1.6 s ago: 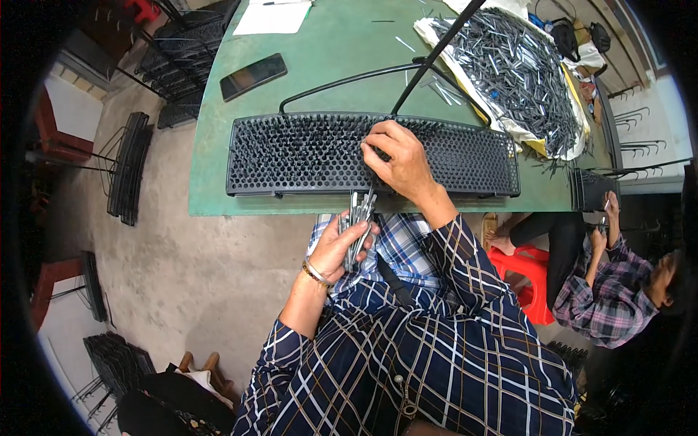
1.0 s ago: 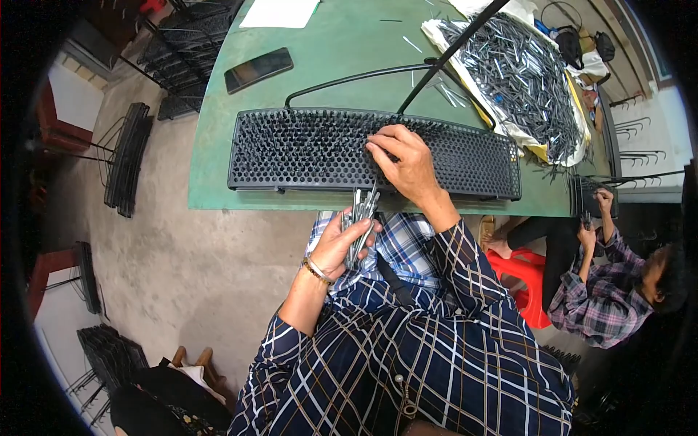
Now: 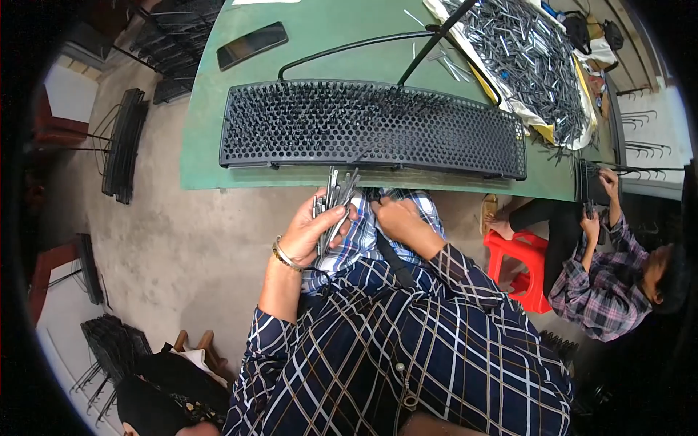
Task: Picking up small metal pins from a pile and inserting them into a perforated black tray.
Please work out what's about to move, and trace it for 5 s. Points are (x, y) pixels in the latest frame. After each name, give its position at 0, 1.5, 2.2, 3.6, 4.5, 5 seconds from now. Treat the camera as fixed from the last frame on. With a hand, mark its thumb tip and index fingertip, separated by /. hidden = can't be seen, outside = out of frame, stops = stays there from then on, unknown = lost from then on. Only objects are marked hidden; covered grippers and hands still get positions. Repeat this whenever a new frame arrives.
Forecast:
bundle of metal pins: (334, 207) (361, 197) (344, 203) (366, 192) stops
left hand: (342, 209)/(347, 195) (371, 192)/(373, 184) (351, 205)/(355, 194) (378, 188)/(378, 181) stops
right hand: (384, 218)/(380, 213) (385, 115)/(387, 100) (370, 162)/(363, 147) (397, 124)/(397, 114) (401, 115)/(400, 111) (381, 122)/(384, 114)

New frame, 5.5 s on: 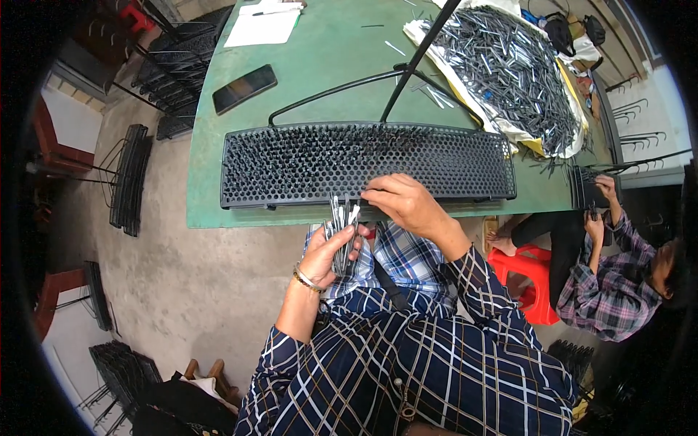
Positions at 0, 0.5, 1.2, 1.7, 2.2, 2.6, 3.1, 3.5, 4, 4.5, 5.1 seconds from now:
bundle of metal pins: (342, 232) (359, 223) (361, 223) (362, 222) (366, 221) (368, 220) (369, 223) (367, 222) (370, 223) stops
thin metal pin: hidden hidden hidden hidden (379, 203) (409, 152) hidden hidden hidden hidden hidden
left hand: (351, 228)/(357, 222) (370, 218)/(374, 215) (374, 219)/(375, 213) (377, 222)/(379, 215) (382, 222)/(386, 212) (381, 221)/(385, 209) (384, 223)/(385, 211) (377, 214)/(385, 209) (383, 220)/(385, 216) (385, 223)/(387, 222) (386, 224)/(386, 222)
right hand: (379, 207)/(369, 196) (399, 149)/(400, 137) (393, 149)/(395, 137) (387, 157)/(386, 146) (381, 189)/(381, 193) (422, 137)/(418, 140) (408, 137)/(408, 132) (393, 181)/(390, 183) (392, 183)/(390, 189) (407, 138)/(407, 133) (395, 147)/(398, 139)

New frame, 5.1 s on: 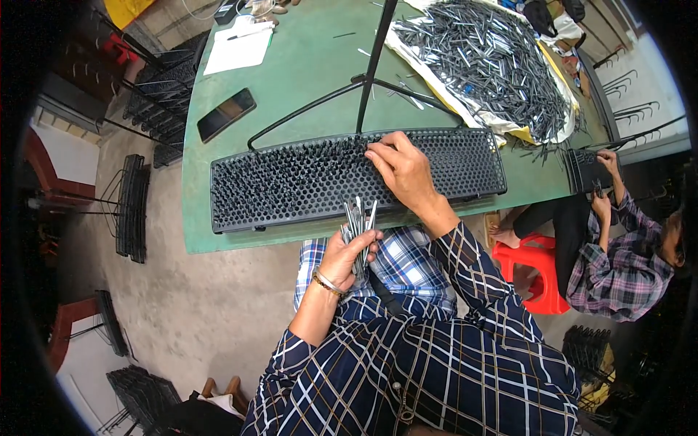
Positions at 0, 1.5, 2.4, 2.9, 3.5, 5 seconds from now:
left hand: (373, 234)/(374, 232) (373, 231)/(374, 219) (370, 231)/(372, 226) (370, 230)/(371, 222) (367, 231)/(364, 220) (367, 236)/(363, 221)
right hand: (372, 157)/(374, 148) (390, 149)/(389, 145) (385, 240)/(385, 225) (388, 201)/(385, 194) (390, 149)/(389, 142) (387, 163)/(386, 155)

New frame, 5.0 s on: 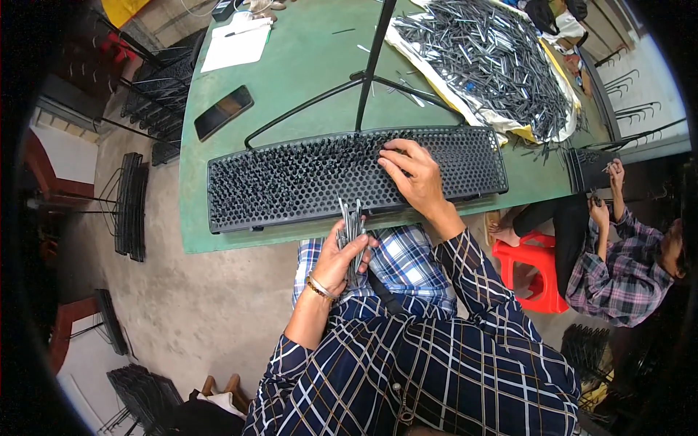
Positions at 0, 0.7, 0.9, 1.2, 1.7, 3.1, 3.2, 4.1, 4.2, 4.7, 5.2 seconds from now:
bundle of metal pins: (352, 238) (354, 239) (355, 239) (357, 239) (356, 238) (342, 245) (342, 246) (336, 239) (337, 240) stops
left hand: (366, 236)/(362, 221) (367, 245)/(363, 226) (369, 238)/(368, 222) (371, 236)/(374, 229) (369, 235)/(370, 223) (355, 240)/(360, 232) (355, 241)/(361, 235) (349, 236)/(351, 231) (352, 237)/(354, 232) stops
right hand: (387, 162)/(386, 153) (352, 193)/(352, 185) (385, 159)/(385, 151) (382, 157)/(382, 149) (360, 197)/(360, 189) (333, 173)/(333, 165) (332, 178)/(331, 169) (356, 170)/(353, 168) (355, 162)/(351, 158) (347, 168)/(342, 164) (347, 177)/(343, 166)

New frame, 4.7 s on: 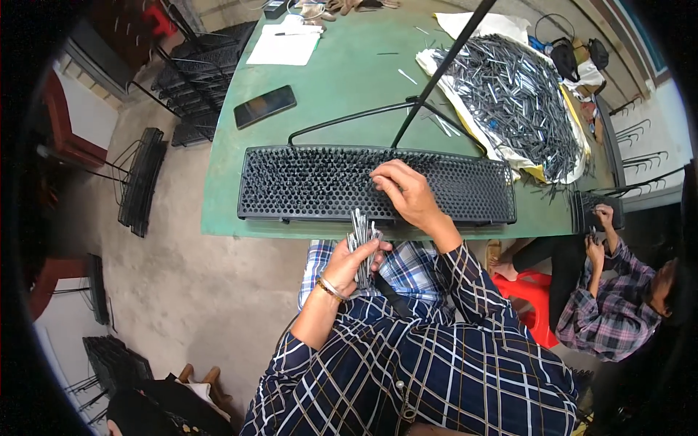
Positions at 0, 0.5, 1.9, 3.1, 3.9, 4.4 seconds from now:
right hand: (381, 179)/(378, 175) (380, 187)/(378, 177) (371, 186)/(369, 174) (408, 170)/(403, 166) (397, 178)/(398, 171) (391, 184)/(392, 174)

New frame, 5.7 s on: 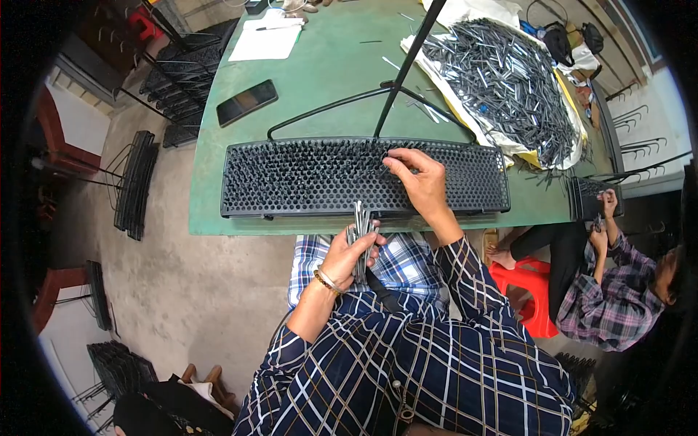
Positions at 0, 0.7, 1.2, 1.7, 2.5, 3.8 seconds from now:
thin metal pin: hidden hidden hidden (375, 208) (373, 216) (365, 174)
right hand: (390, 161)/(393, 154) (382, 171)/(383, 163) (381, 176)/(381, 166) (379, 187)/(375, 189) (371, 200)/(370, 201) (376, 165)/(373, 158)

